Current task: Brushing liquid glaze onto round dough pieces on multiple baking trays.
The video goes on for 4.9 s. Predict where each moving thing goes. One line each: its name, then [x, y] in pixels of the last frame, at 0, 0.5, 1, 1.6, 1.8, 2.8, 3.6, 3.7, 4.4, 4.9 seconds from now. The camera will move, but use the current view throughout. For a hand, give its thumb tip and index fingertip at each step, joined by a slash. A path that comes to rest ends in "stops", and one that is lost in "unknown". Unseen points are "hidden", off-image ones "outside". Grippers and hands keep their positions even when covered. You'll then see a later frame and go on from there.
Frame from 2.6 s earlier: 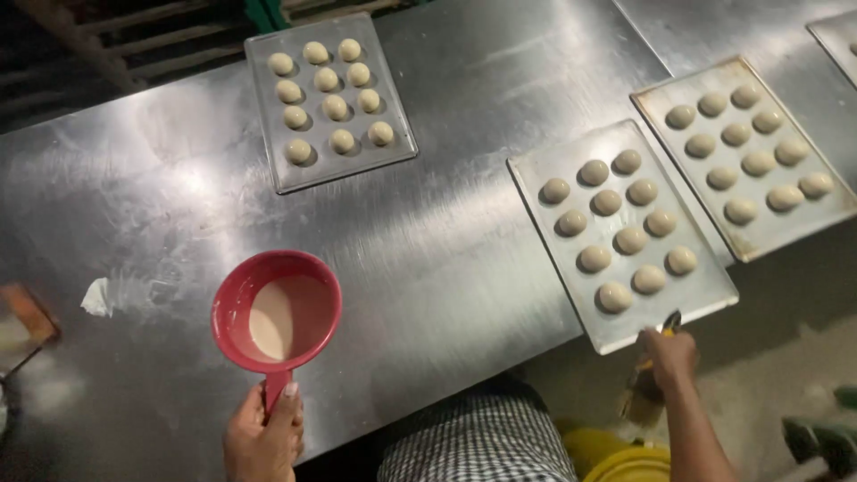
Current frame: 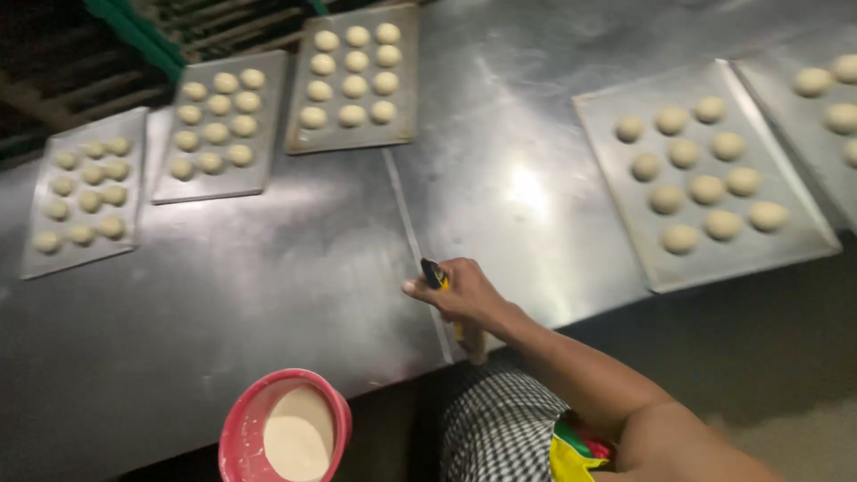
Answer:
red plastic dipper cup with handle: hidden hidden [297, 429] [393, 433] [428, 437] [453, 460] [442, 459] [443, 453] [435, 412] [400, 439]
brush with yellow and black handle: [453, 311] [623, 336] [576, 323] [419, 399] [424, 420] [446, 436] [429, 446] [430, 444] [529, 255] [400, 248]
right hand: [409, 285]/[427, 295] [598, 290]/[607, 307] [613, 266]/[590, 278] [418, 399]/[416, 376] [423, 431]/[420, 410] [448, 442]/[448, 424] [447, 458]/[430, 453] [449, 454]/[435, 450] [520, 239]/[519, 231] [421, 244]/[398, 247]

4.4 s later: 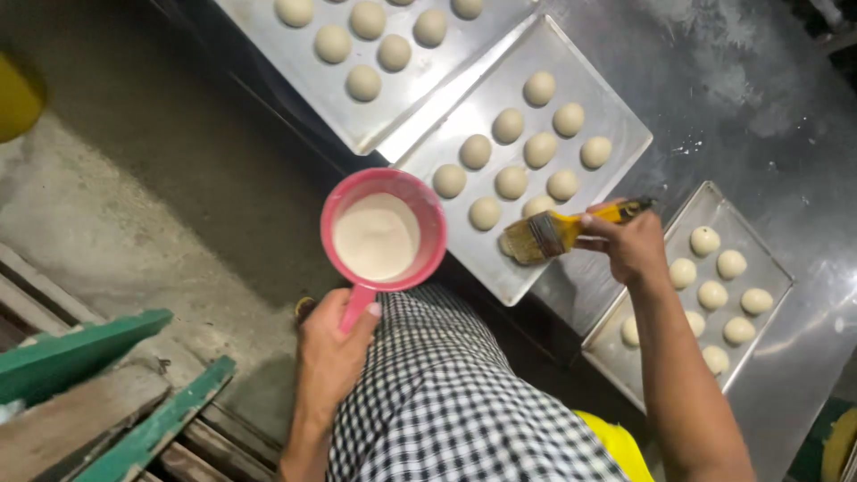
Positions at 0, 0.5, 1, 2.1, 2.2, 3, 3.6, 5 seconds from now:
red plastic dipper cup with handle: [383, 230] [327, 208] [294, 203] [355, 166] [362, 167] [361, 123] [327, 72] [292, 51]
brush with yellow and black handle: [573, 229] [530, 83] outside [737, 222] [728, 208] [600, 132] [582, 159] [523, 71]
left hand: [373, 307]/[366, 304] [344, 285]/[340, 282] [319, 279]/[317, 279] [341, 249]/[337, 247] [346, 251]/[342, 250] [323, 205]/[320, 206] [280, 152]/[277, 154] [255, 139]/[252, 140]
right hand: [589, 214]/[594, 207] [542, 107]/[536, 81] outside [744, 203]/[751, 206] [726, 193]/[734, 190] [608, 144]/[616, 136] [580, 160]/[590, 159] [542, 84]/[556, 79]

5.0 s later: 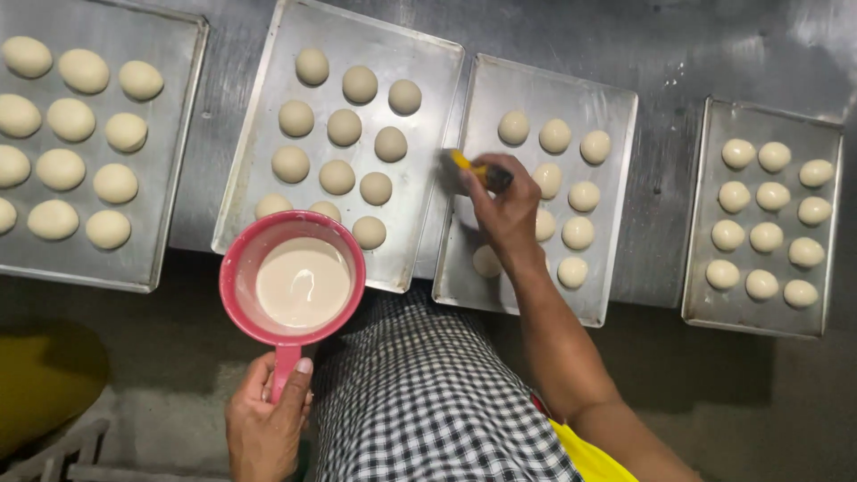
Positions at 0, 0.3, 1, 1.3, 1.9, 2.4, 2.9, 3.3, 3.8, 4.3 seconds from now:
red plastic dipper cup with handle: [292, 278] [277, 293] [348, 300] [349, 317] [337, 324] [322, 285] [287, 268] [261, 276] [234, 258] [233, 239]
brush with yellow and black handle: [469, 167] [673, 135] [356, 271] [364, 293] [373, 306] [509, 183] [389, 265] [469, 37] [503, 99] [405, 63]
left hand: [307, 366]/[303, 363] [302, 381]/[297, 372] [357, 374]/[347, 372] [350, 389]/[339, 393] [328, 393]/[318, 385] [327, 359]/[320, 361] [309, 345]/[309, 347] [288, 350]/[288, 348] [256, 339]/[257, 335] [229, 324]/[229, 321]
right hand: [490, 169]/[498, 158] [675, 124]/[695, 124] [358, 279]/[364, 262] [362, 302]/[365, 286] [384, 311]/[385, 298] [516, 166]/[521, 155] [418, 256]/[402, 246] [474, 50]/[476, 43] [511, 98]/[513, 97] [431, 50]/[440, 53]

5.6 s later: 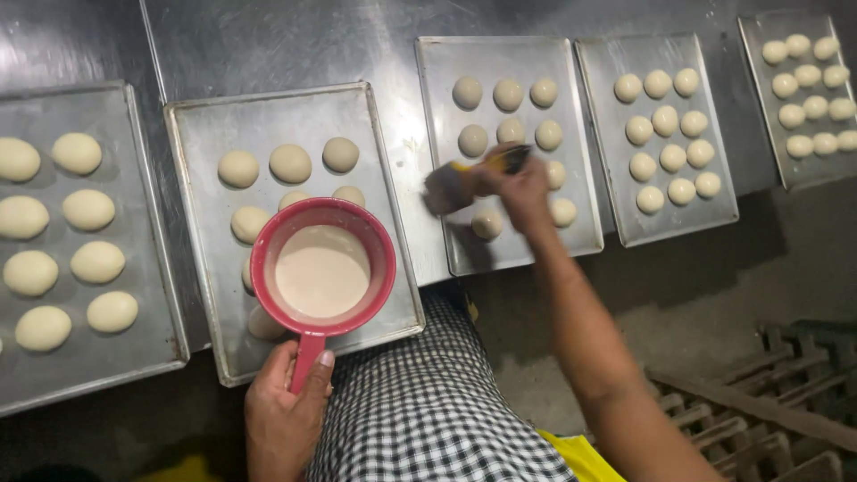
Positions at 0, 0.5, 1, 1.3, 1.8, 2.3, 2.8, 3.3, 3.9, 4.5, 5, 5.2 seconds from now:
red plastic dipper cup with handle: [323, 268] [327, 266] [323, 269] [328, 276] [364, 301] [355, 316] [328, 342] [318, 351] [246, 327] [239, 346] [228, 338] [214, 326]
brush with yellow and black handle: [473, 175] [457, 193] [582, 182] [541, 211] [526, 213] [369, 290] [340, 323] [335, 351] [437, 214] [383, 277] [362, 327] [365, 217]
left hand: [326, 356]/[319, 356] [326, 353]/[319, 351] [328, 357]/[326, 356] [339, 364]/[334, 363] [374, 380]/[363, 381] [370, 391]/[360, 395] [338, 416]/[326, 418] [326, 426]/[312, 423] [275, 405]/[274, 411] [288, 408]/[294, 416] [269, 409]/[275, 420] [246, 403]/[251, 407]
right hand: [492, 164]/[502, 156] [471, 199]/[474, 184] [584, 182]/[593, 175] [552, 206]/[562, 202] [538, 207]/[548, 194] [369, 289]/[371, 275] [348, 330]/[344, 318] [345, 357]/[342, 356] [446, 195]/[446, 185] [403, 266]/[381, 261] [380, 312]/[359, 307] [384, 209]/[373, 204]

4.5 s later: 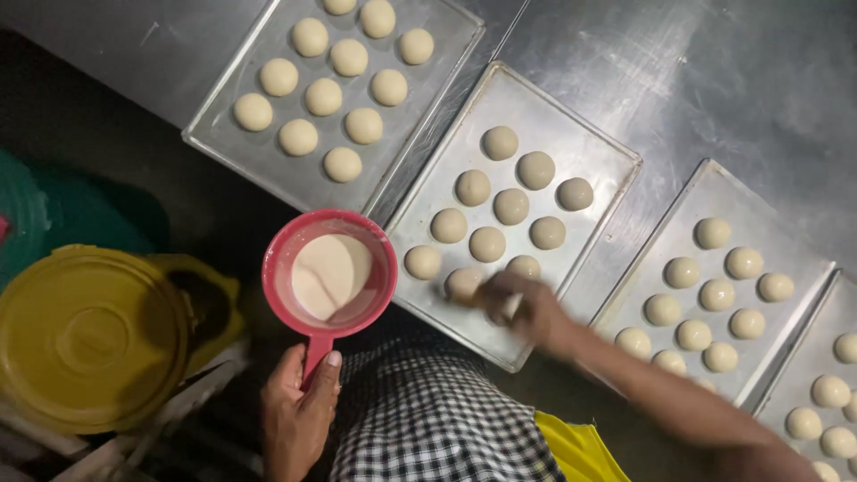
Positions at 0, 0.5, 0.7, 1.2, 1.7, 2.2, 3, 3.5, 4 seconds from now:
red plastic dipper cup with handle: [329, 273] [327, 263] [326, 249] [328, 232] [335, 230] [356, 221] [351, 216] [355, 240] [419, 277]
brush with yellow and black handle: [479, 297] [437, 331] [504, 237] [738, 286] [656, 300] [514, 275] [672, 388] [568, 324] [528, 331]
left hand: [337, 356]/[335, 364] [323, 348]/[321, 358] [312, 334]/[312, 337] [292, 316]/[290, 310] [296, 309]/[292, 308] [310, 299]/[306, 298] [311, 297]/[309, 296] [316, 320]/[317, 307] [362, 337]/[353, 320]
right hand: [503, 300]/[488, 282] [459, 329]/[447, 314] [526, 242]/[520, 232] [734, 271]/[746, 270] [678, 297]/[691, 301] [540, 280]/[548, 272] [680, 391]/[689, 395] [575, 349]/[601, 346] [491, 312]/[524, 300]

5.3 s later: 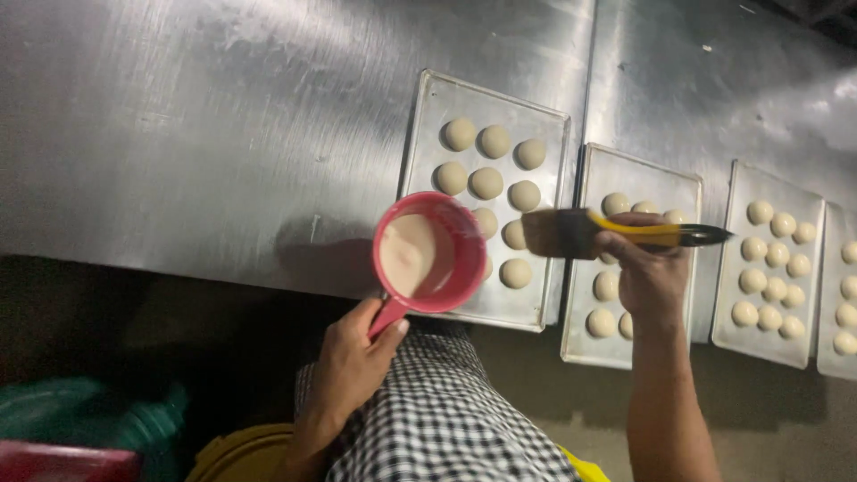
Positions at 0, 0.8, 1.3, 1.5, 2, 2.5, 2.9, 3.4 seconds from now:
red plastic dipper cup with handle: [430, 253] [356, 267] [357, 264] [361, 249] [376, 246] [372, 234] [395, 223] [410, 224]
brush with yellow and black handle: [616, 233] [430, 291] [526, 160] [528, 319] [487, 166] [593, 222] [678, 251] [581, 279]
left hand: [404, 322]/[390, 317] [390, 335]/[388, 343] [380, 337]/[376, 347] [374, 326]/[370, 338] [367, 324]/[361, 331] [358, 313]/[351, 317] [371, 302]/[363, 310] [380, 300]/[371, 304]
right hand: [596, 241]/[605, 225] [463, 184]/[458, 182] [539, 171]/[541, 168] [537, 307]/[532, 303] [493, 163]/[500, 158] [587, 216]/[593, 213] [656, 244]/[666, 242] [579, 284]/[590, 276]

